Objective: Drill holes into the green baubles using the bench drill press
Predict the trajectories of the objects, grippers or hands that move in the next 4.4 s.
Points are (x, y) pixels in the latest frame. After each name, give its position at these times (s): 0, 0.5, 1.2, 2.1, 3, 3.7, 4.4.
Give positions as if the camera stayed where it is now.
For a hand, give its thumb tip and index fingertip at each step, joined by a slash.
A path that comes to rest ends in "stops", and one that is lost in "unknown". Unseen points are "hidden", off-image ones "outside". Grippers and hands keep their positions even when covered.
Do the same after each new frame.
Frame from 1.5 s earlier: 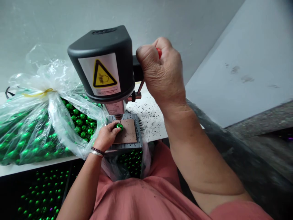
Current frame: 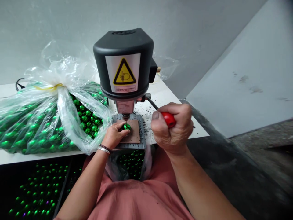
drill press feed lever with red knob: (167, 119) (163, 126) (176, 95) stops
shiny green bauble: (127, 128) (127, 128) (124, 134) hidden hidden hidden hidden
left hand: (129, 130)/(128, 125) (129, 131)/(127, 123) (125, 138)/(124, 130) (100, 125)/(101, 119) (123, 132)/(123, 129) (122, 131)/(120, 125) (126, 130)/(125, 123)
right hand: (154, 115)/(158, 116) (152, 124)/(155, 120) (164, 85)/(165, 94) (160, 88)/(164, 91) stops

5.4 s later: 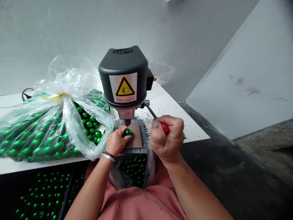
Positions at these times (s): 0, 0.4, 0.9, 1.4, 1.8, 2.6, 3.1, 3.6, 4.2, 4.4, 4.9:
drill press feed lever with red knob: (163, 127) (159, 134) (172, 98) (170, 101) (170, 102) (171, 102) (171, 103) (170, 103) (169, 116) (166, 124) (163, 130)
shiny green bauble: (129, 133) (128, 133) (125, 145) hidden hidden hidden hidden hidden hidden hidden hidden
shiny green bauble: hidden hidden (115, 147) (117, 138) (121, 137) (125, 134) (127, 132) stops
left hand: (130, 136)/(128, 128) (130, 136)/(127, 128) (127, 150)/(127, 142) (117, 133)/(119, 132) (125, 139)/(122, 130) (126, 136)/(124, 129) (129, 136)/(128, 127) stops
right hand: (154, 124)/(156, 122) (151, 130)/(153, 128) (160, 91)/(162, 99) (159, 95)/(161, 100) (159, 96)/(161, 100) (157, 97)/(161, 100) (157, 98)/(162, 101) (158, 99)/(161, 102) (155, 111)/(161, 114) (155, 119)/(158, 121) (152, 128)/(154, 125)

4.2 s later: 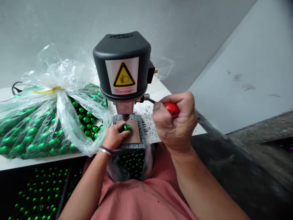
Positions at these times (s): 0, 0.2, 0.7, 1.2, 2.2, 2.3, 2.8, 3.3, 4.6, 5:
drill press feed lever with red knob: (171, 109) (167, 118) (163, 125) (173, 84) (172, 93) (173, 93) (172, 95) (175, 81) (167, 118) (163, 124)
shiny green bauble: hidden hidden hidden hidden hidden hidden (121, 130) (124, 128) (127, 127) (127, 128)
right hand: (156, 104)/(162, 108) (156, 113)/(159, 115) (152, 123)/(154, 120) (162, 76)/(163, 87) (159, 85)/(163, 91) (159, 86)/(163, 92) (159, 90)/(162, 93) (163, 70)/(164, 83) (154, 115)/(158, 115) (151, 122)/(154, 119)

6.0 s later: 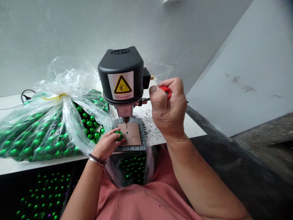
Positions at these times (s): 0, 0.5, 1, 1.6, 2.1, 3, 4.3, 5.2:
drill press feed lever with red knob: (165, 92) (165, 85) (166, 82) (165, 84) (166, 87) (167, 87) (162, 122) (166, 96)
shiny green bauble: (119, 136) (123, 129) (126, 132) (125, 130) (128, 130) (124, 129) (128, 131) (127, 132)
left hand: (120, 132)/(121, 130) (127, 132)/(124, 126) (128, 135)/(125, 128) (127, 131)/(125, 126) (130, 134)/(128, 128) (127, 129)/(126, 126) (130, 134)/(128, 127) (129, 136)/(128, 130)
right hand: (153, 86)/(157, 92) (153, 79)/(158, 88) (151, 76)/(159, 85) (151, 77)/(159, 86) (153, 80)/(158, 88) (154, 82)/(158, 89) (152, 118)/(153, 118) (155, 94)/(156, 99)

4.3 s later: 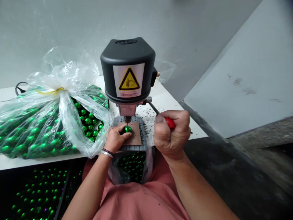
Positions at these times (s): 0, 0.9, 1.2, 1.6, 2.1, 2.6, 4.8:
drill press feed lever with red knob: (169, 123) (177, 95) (177, 94) (176, 96) (177, 98) (175, 100) hidden
shiny green bauble: (128, 130) (127, 131) (125, 156) hidden hidden hidden hidden
shiny green bauble: hidden hidden hidden hidden (96, 122) (120, 129) (127, 131)
shiny green bauble: hidden hidden hidden hidden (94, 134) (116, 142) hidden
left hand: (130, 133)/(128, 126) (129, 135)/(128, 129) (120, 147)/(122, 134) (103, 128)/(106, 125) (97, 122)/(97, 121) (122, 131)/(120, 122) (129, 135)/(128, 129)
right hand: (158, 119)/(159, 119) (165, 92)/(165, 98) (163, 88)/(164, 92) (163, 89)/(164, 93) (163, 92)/(164, 94) (163, 94)/(164, 96) unknown

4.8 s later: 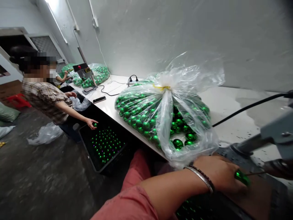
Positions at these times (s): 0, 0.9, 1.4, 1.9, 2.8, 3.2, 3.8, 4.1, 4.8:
shiny green bauble: (242, 178) (236, 167) (241, 170) (244, 177) (244, 177) (245, 177) hidden hidden hidden
shiny green bauble: hidden hidden hidden hidden hidden hidden (217, 169) (230, 167) (242, 176)
left hand: (247, 186)/(244, 176) (245, 176)/(247, 172) (249, 177)/(244, 167) (248, 185)/(244, 169) (248, 185)/(245, 171) (249, 186)/(245, 171) (228, 146)/(232, 161) (236, 166)/(238, 161) (248, 184)/(246, 170)

